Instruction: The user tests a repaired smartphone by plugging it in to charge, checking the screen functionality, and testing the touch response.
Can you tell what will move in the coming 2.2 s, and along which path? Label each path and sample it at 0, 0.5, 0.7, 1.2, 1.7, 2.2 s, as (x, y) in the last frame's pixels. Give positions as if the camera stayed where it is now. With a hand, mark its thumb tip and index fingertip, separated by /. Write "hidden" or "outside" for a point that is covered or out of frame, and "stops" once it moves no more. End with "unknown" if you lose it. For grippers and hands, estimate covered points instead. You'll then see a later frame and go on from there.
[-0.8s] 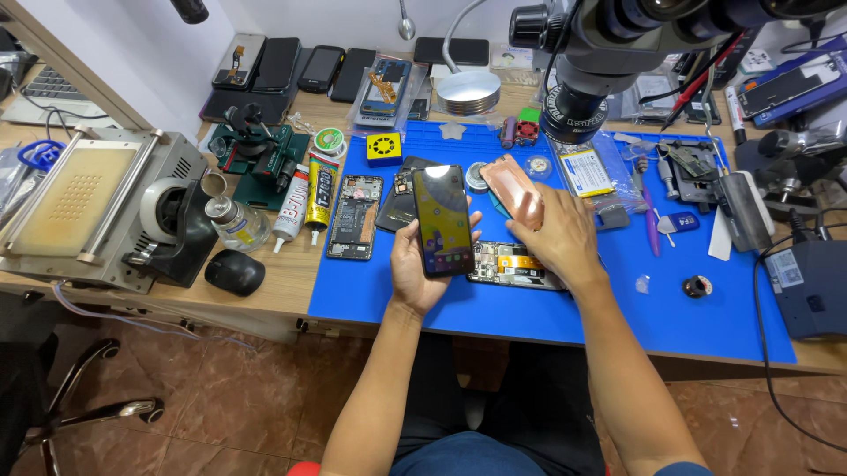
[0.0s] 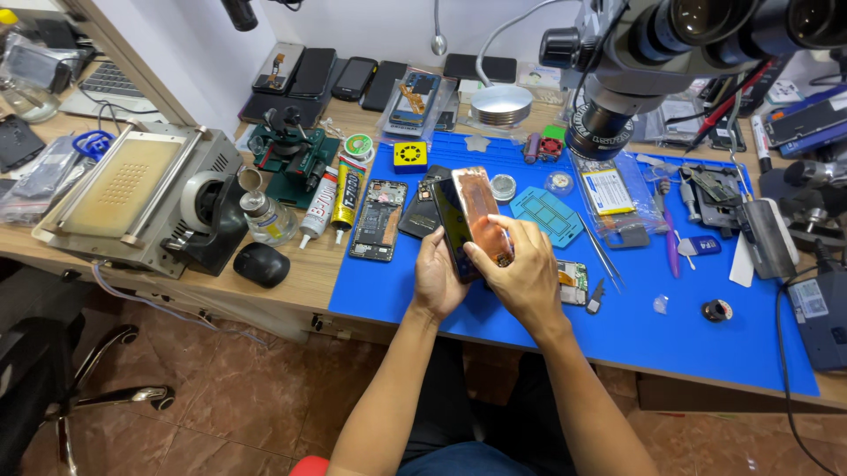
copper-backed phone display panel: (482, 217) (474, 219) (525, 209) (453, 225) (432, 245) (438, 266)
left hand: (445, 232)/(475, 215) (443, 230)/(475, 215) (441, 228)/(471, 212) (441, 231)/(464, 219) (427, 248)/(442, 232) (428, 264)/(441, 258)
right hand: (467, 257)/(491, 226) (462, 258)/(486, 230) (509, 243)/(529, 224) (441, 271)/(465, 242) (440, 246)/(438, 234) (455, 236)/(448, 231)

